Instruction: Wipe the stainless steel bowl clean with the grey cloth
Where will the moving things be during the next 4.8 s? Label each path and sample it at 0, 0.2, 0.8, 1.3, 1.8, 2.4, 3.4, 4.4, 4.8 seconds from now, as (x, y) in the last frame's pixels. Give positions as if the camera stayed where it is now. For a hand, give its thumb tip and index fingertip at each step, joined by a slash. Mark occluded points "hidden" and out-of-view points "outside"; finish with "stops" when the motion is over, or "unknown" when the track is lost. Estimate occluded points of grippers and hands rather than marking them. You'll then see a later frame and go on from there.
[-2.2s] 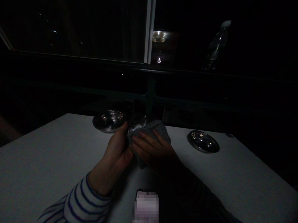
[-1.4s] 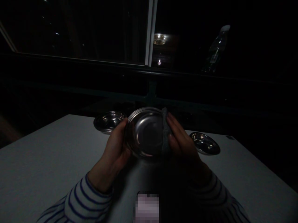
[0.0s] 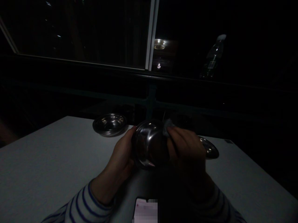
stainless steel bowl: (151, 144) (148, 142) (147, 143) (147, 144) (148, 144) (147, 145) (146, 143) (145, 134) (142, 132)
grey cloth: (168, 127) (159, 130) (155, 133) (160, 132) (162, 133) (153, 140) (151, 142) hidden hidden
left hand: (139, 128)/(144, 130) (135, 128)/(139, 128) (135, 129)/(139, 129) (135, 127)/(141, 130) (140, 127)/(144, 133) (138, 129)/(142, 131) (135, 129)/(140, 131) (130, 128)/(135, 125) (127, 126)/(133, 121)
right hand: (170, 138)/(167, 129) (156, 146)/(153, 134) (155, 147)/(149, 137) (156, 146)/(151, 137) (159, 143)/(155, 135) (151, 151)/(147, 142) (148, 153)/(143, 143) (147, 157)/(142, 148) (149, 156)/(144, 149)

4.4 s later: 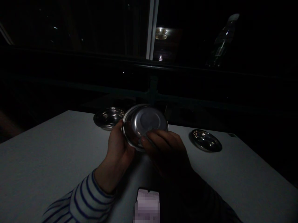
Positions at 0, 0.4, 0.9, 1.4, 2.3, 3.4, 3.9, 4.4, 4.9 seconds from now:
stainless steel bowl: (145, 126) (142, 124) (145, 124) (144, 123) (148, 136) stops
grey cloth: hidden hidden hidden hidden (155, 126) hidden hidden (162, 121) (161, 122)
left hand: (130, 120)/(135, 117) (127, 118)/(132, 113) (127, 117)/(132, 114) (125, 117)/(129, 114) (139, 119)/(143, 123) (140, 119)/(143, 122) (141, 120)/(144, 124) (138, 117)/(142, 120) (139, 119)/(143, 123)
right hand: (148, 149)/(142, 140) (150, 148)/(144, 141) (149, 149)/(144, 140) (150, 150)/(145, 141) (155, 141)/(150, 132) (160, 140)/(155, 128) (151, 148)/(145, 136) (165, 137)/(158, 125) (162, 138)/(156, 127)

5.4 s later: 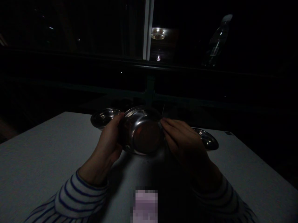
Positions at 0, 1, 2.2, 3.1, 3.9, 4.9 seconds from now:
stainless steel bowl: (143, 131) (147, 138) (146, 134) (140, 126) (140, 125) (146, 132)
grey cloth: (162, 123) hidden hidden (156, 129) hidden hidden
left hand: (127, 116)/(131, 117) (138, 121)/(141, 125) (130, 121)/(134, 120) (126, 119)/(131, 113) (124, 119)/(129, 115) (128, 121)/(134, 122)
right hand: (165, 132)/(159, 122) (161, 136)/(154, 125) (168, 132)/(161, 122) (160, 136)/(154, 127) (146, 147)/(141, 141) (145, 149)/(141, 139)

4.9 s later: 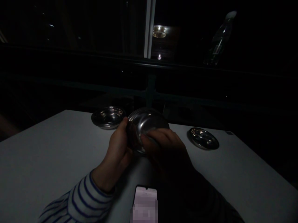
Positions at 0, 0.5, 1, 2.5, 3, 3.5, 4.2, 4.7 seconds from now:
stainless steel bowl: (147, 131) (147, 141) (147, 140) (147, 134) (143, 126) (141, 123) (147, 137) (144, 126)
grey cloth: hidden hidden hidden (159, 123) (161, 122) (147, 130) hidden hidden
left hand: (129, 119)/(135, 121) (140, 121)/(146, 127) (139, 123)/(143, 129) (134, 119)/(139, 121) (126, 117)/(130, 115) (125, 116)/(132, 109) (139, 121)/(147, 125) (129, 120)/(132, 117)
right hand: (146, 147)/(142, 137) (154, 137)/(151, 128) (146, 144)/(142, 135) (163, 131)/(158, 121) (166, 130)/(160, 119) (152, 142)/(147, 130) (154, 136)/(150, 130) (139, 152)/(132, 142)

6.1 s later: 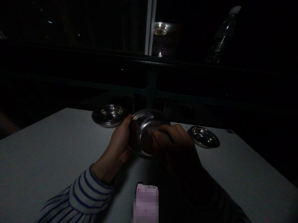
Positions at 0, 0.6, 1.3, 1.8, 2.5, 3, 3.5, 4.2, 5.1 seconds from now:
stainless steel bowl: (149, 132) (148, 133) (147, 132) (149, 132) (146, 126) (147, 129) (147, 129) (145, 129) (143, 124)
grey cloth: (153, 132) (155, 130) (159, 126) (153, 130) (149, 137) (157, 128) (158, 129) (160, 128) (149, 139)
left hand: (134, 117)/(138, 120) (134, 117)/(139, 120) (133, 116)/(138, 119) (134, 117)/(139, 120) (128, 112)/(133, 114) (134, 114)/(138, 117) (132, 113)/(137, 116) (130, 113)/(134, 115) (123, 110)/(129, 112)
right hand: (155, 139)/(151, 134) (157, 138)/(153, 132) (161, 133)/(157, 129) (154, 140)/(150, 134) (152, 144)/(149, 141) (156, 138)/(154, 133) (161, 136)/(158, 132) (162, 133)/(159, 132) (152, 145)/(150, 145)

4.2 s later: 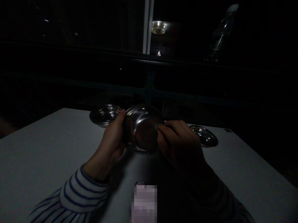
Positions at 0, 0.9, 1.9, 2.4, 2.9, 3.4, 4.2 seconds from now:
grey cloth: (158, 128) (147, 139) (146, 138) (146, 138) (141, 142) (138, 143) hidden
left hand: (128, 112)/(133, 115) (121, 109)/(127, 112) (129, 114)/(133, 118) (132, 114)/(135, 119) (134, 117)/(139, 122) (135, 119)/(139, 122) (131, 115)/(142, 119)
right hand: (160, 132)/(158, 131) (150, 145)/(149, 145) (148, 146)/(146, 142) (149, 146)/(147, 142) (142, 150)/(141, 146) (141, 149)/(139, 144) (137, 150)/(132, 145)

